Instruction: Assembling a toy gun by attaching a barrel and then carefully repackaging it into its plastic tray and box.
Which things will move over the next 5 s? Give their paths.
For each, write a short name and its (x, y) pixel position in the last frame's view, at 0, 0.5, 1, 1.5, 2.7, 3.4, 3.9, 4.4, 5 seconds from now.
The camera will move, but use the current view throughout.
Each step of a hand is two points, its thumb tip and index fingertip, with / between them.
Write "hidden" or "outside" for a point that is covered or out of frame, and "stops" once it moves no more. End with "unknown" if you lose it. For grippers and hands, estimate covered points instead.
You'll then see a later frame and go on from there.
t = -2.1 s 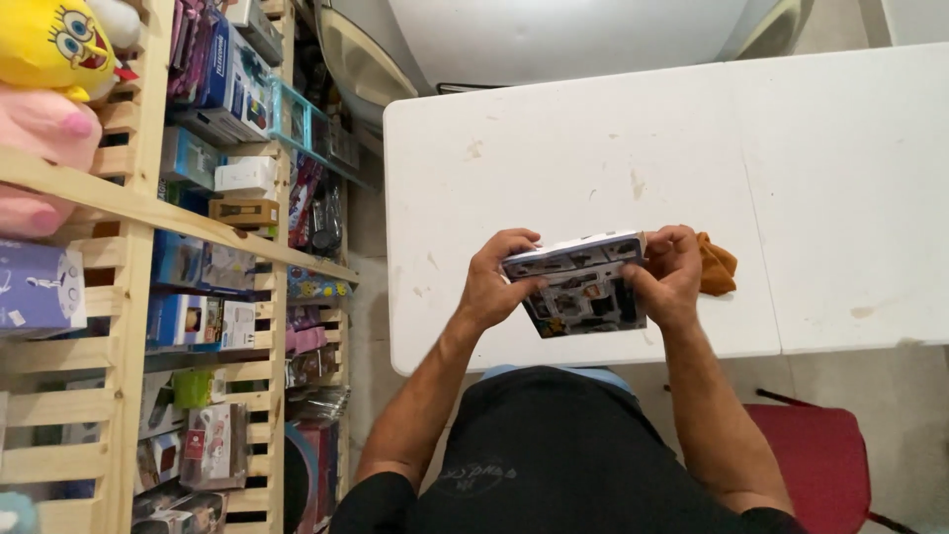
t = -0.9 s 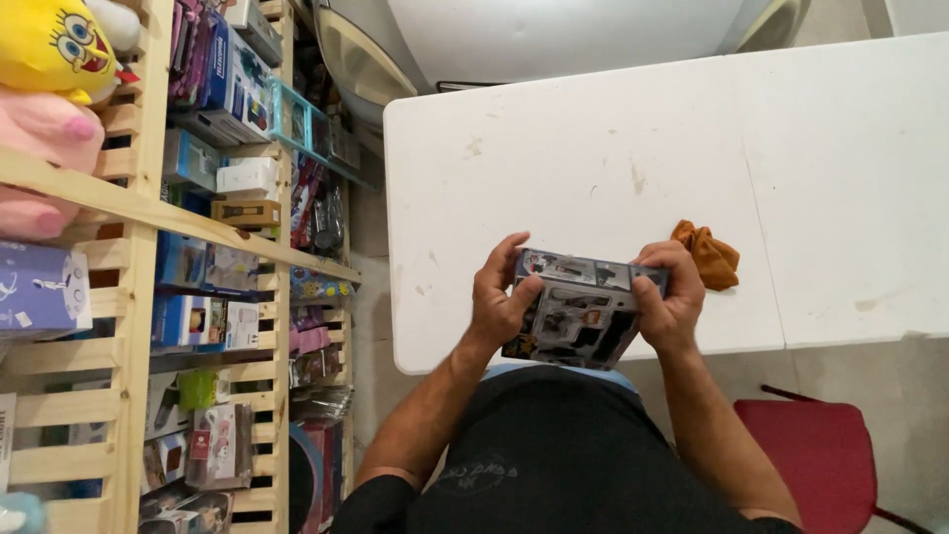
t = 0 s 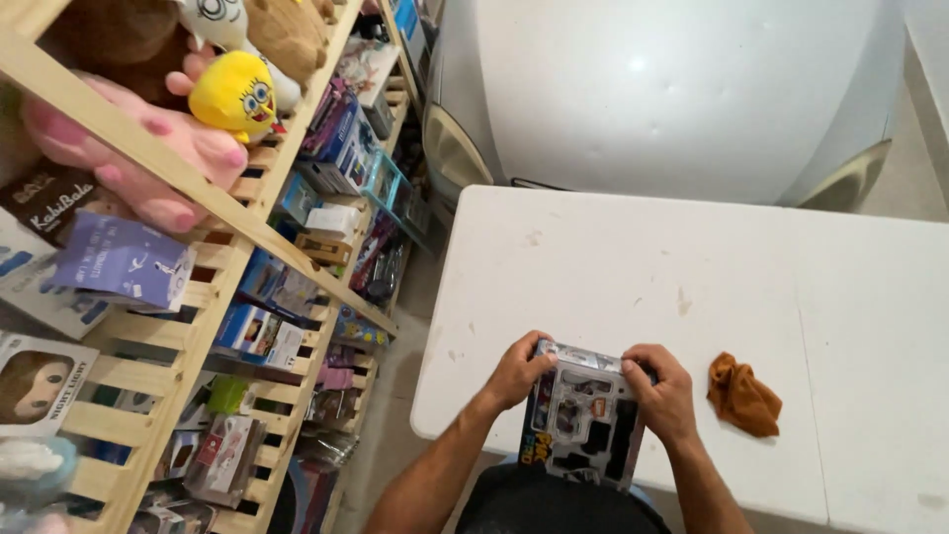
toy gun box: (583, 415) (626, 436) (658, 473) (647, 498) (659, 434) (599, 400) (643, 410) (614, 411) (604, 391)
left hand: (558, 359)/(559, 348) (594, 377)/(589, 372) (629, 450)/(603, 422) (604, 495)/(576, 469) (612, 470)/(594, 464) (598, 461)/(582, 456) (630, 460)/(613, 455) (571, 462)/(579, 463) (599, 456)/(556, 429)
right hand: (624, 361)/(623, 355) (659, 374)/(652, 376) (669, 404)/(656, 396) (640, 430)/(619, 416) (704, 414)/(684, 399) (650, 395)/(635, 369) (649, 361)/(638, 345) (638, 347)/(616, 346) (640, 406)/(630, 390)

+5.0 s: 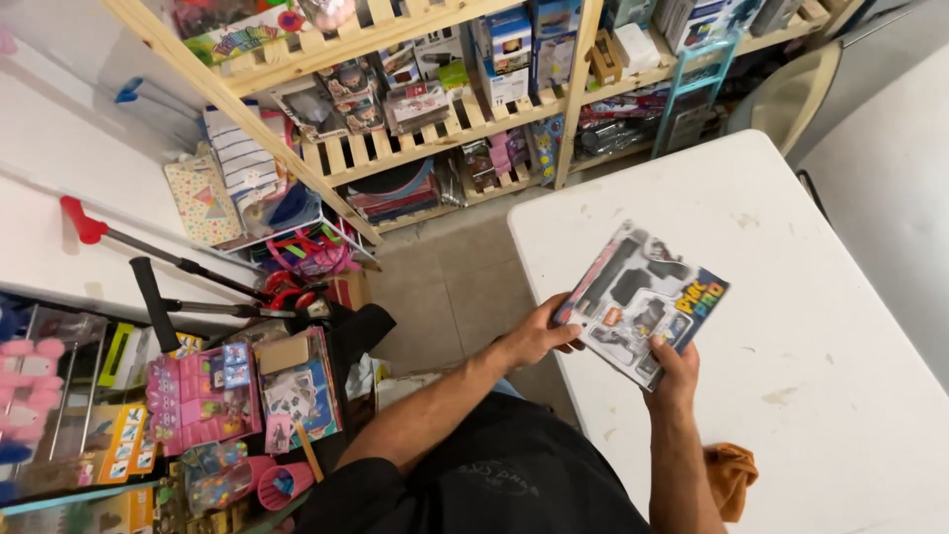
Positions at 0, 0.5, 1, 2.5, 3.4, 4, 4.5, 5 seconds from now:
toy gun box: (641, 304) (621, 315) (609, 337) (656, 310) (639, 305) (621, 287) (559, 233) (513, 180)
left hand: (580, 329)/(579, 293) (560, 310)/(557, 283) (570, 307)/(566, 279) (598, 328)/(592, 301) (582, 321)/(578, 298) (564, 305)/(571, 292) (512, 254)/(519, 236) (482, 203)/(484, 192)
right hand: (649, 330)/(656, 322) (664, 352)/(658, 331) (644, 372)/(638, 360) (672, 368)/(661, 362) (655, 363)/(645, 353) (645, 345)/(636, 338) (587, 265)/(584, 267) (542, 207)/(546, 200)

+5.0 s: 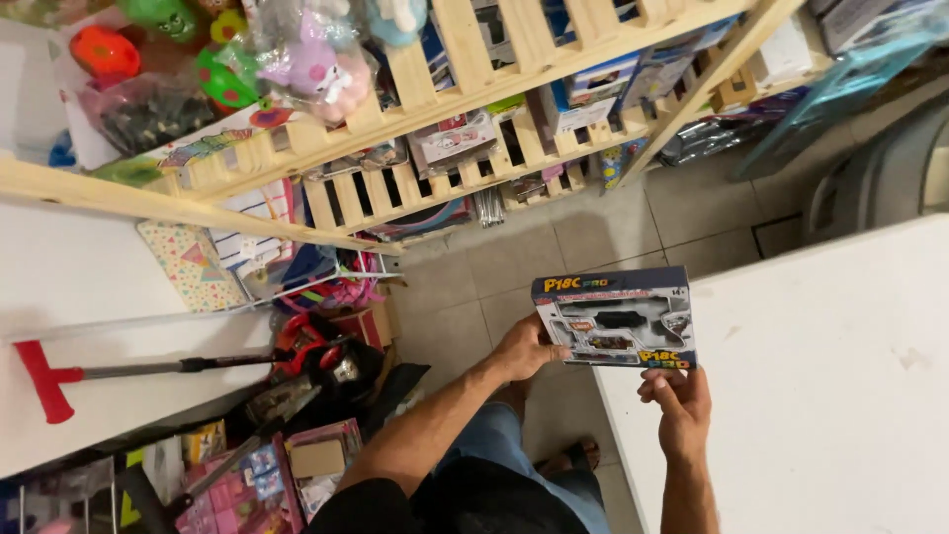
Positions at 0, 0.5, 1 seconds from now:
toy gun box: (617, 319) (599, 283) (636, 279)
left hand: (571, 353)/(572, 324) (561, 330)/(567, 300) (579, 332)/(579, 283)
right hand: (659, 380)/(665, 364) (663, 371)/(678, 342) (716, 424)/(721, 400)

